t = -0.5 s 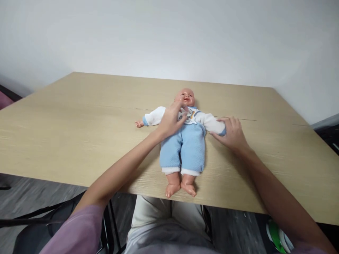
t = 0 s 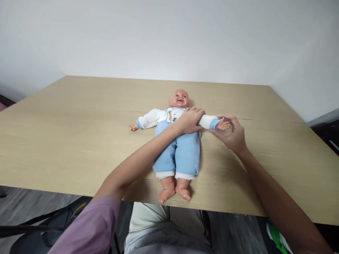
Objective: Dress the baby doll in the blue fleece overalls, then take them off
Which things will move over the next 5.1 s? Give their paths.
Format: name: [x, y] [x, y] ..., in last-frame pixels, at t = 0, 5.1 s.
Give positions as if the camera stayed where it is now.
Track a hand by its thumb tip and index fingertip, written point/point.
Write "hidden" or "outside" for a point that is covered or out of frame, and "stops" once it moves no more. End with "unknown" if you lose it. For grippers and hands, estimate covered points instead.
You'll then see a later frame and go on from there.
baby doll in white top: [179, 131] [171, 123]
blue fleece overalls: [179, 144] [166, 138]
left hand: [201, 126]/[203, 117] [174, 90]/[176, 93]
right hand: [210, 130]/[219, 117] [195, 135]/[196, 134]

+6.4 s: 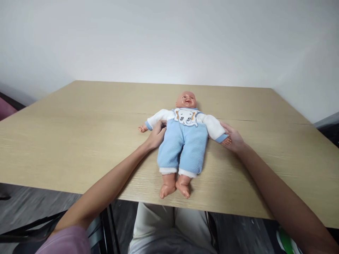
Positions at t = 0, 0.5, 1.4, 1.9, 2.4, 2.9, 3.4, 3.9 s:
baby doll in white top: [185, 131] [186, 131] [185, 130] outside outside outside outside outside
blue fleece overalls: [184, 141] [185, 141] [184, 141] [194, 191] outside outside outside outside
left hand: [167, 127]/[168, 125] [165, 120]/[166, 122] [169, 112]/[171, 119] unknown

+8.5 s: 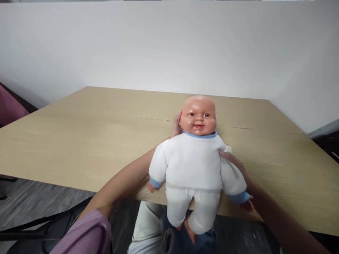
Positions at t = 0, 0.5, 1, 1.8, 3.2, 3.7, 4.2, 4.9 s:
baby doll in white top: [194, 169] [192, 153] [189, 140] [188, 134] stops
blue fleece overalls: [188, 240] [188, 240] [188, 240] [188, 240] [188, 240] [188, 240] [188, 240] [194, 227]
left hand: [184, 109]/[200, 109] [186, 110]/[198, 111] [184, 101]/[195, 104] [183, 102]/[192, 108] [184, 104]/[192, 109] [180, 107]/[183, 106] [162, 144]/[159, 136] [182, 230]/[180, 226]
right hand: [217, 151]/[213, 153] [212, 143]/[207, 147] [208, 147]/[212, 140] [208, 153]/[216, 137] [208, 152]/[216, 135] [208, 150]/[216, 134] [224, 168]/[233, 154] unknown

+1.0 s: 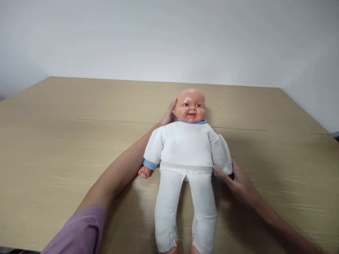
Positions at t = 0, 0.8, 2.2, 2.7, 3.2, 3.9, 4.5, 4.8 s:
baby doll in white top: [186, 157] [185, 145] stops
left hand: [177, 97]/[194, 100] [177, 97]/[190, 104] [178, 100]/[189, 106] [173, 104]/[177, 102] [147, 168]/[144, 153] outside unknown
right hand: [214, 165]/[216, 149] [212, 171]/[223, 147] [212, 169]/[222, 146] [212, 166]/[223, 144] [237, 201]/[249, 178] unknown

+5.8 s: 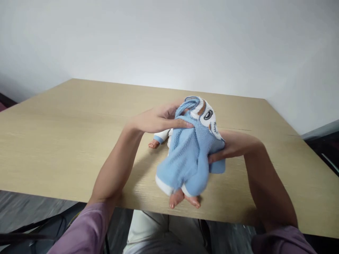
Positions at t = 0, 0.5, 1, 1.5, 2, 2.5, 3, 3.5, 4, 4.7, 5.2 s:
blue fleece overalls: [192, 148] [201, 146] [206, 147] [207, 132] [205, 162] [190, 182] [189, 167] [182, 180] [185, 175] [185, 167] [191, 174]
left hand: [197, 131]/[195, 123] [199, 139]/[192, 129] [200, 131]/[192, 130] [192, 142]/[193, 127] [199, 180]/[193, 164] [178, 185]/[178, 177] [178, 168]/[180, 159] [171, 187]/[170, 182] [172, 180]/[169, 170] [170, 166]/[169, 161] [173, 154]/[172, 138]
right hand: [210, 166]/[201, 154] [214, 176]/[208, 166] [218, 177]/[214, 168] [211, 131]/[200, 125] [201, 167]/[195, 155] [193, 184]/[190, 169] [192, 166]/[189, 153] [184, 180]/[186, 174] [187, 179]/[184, 159] [193, 169]/[189, 154] [201, 175]/[193, 161]

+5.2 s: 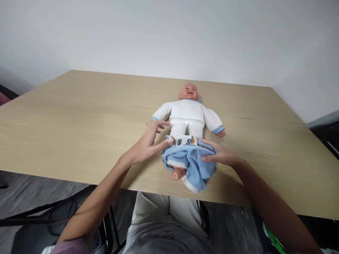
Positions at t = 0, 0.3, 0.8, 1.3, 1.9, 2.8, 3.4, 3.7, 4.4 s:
blue fleece overalls: [190, 159] [193, 158] [199, 155] [199, 155] [197, 154] [198, 158] [193, 169] [194, 169] [194, 158]
left hand: [172, 139]/[171, 125] [191, 150]/[189, 146] [197, 156]/[198, 153] [195, 165]/[198, 160] [191, 165]/[198, 156] [199, 165]/[202, 160] [198, 169]/[198, 152] [192, 170]/[194, 152] [194, 161]/[190, 151]
right hand: [199, 160]/[192, 147] [203, 150]/[197, 139] [211, 140]/[199, 135] [211, 141]/[201, 138] [215, 148]/[210, 154] [205, 165]/[206, 154] [203, 175]/[203, 168] [201, 178]/[202, 173] [205, 162]/[205, 153]

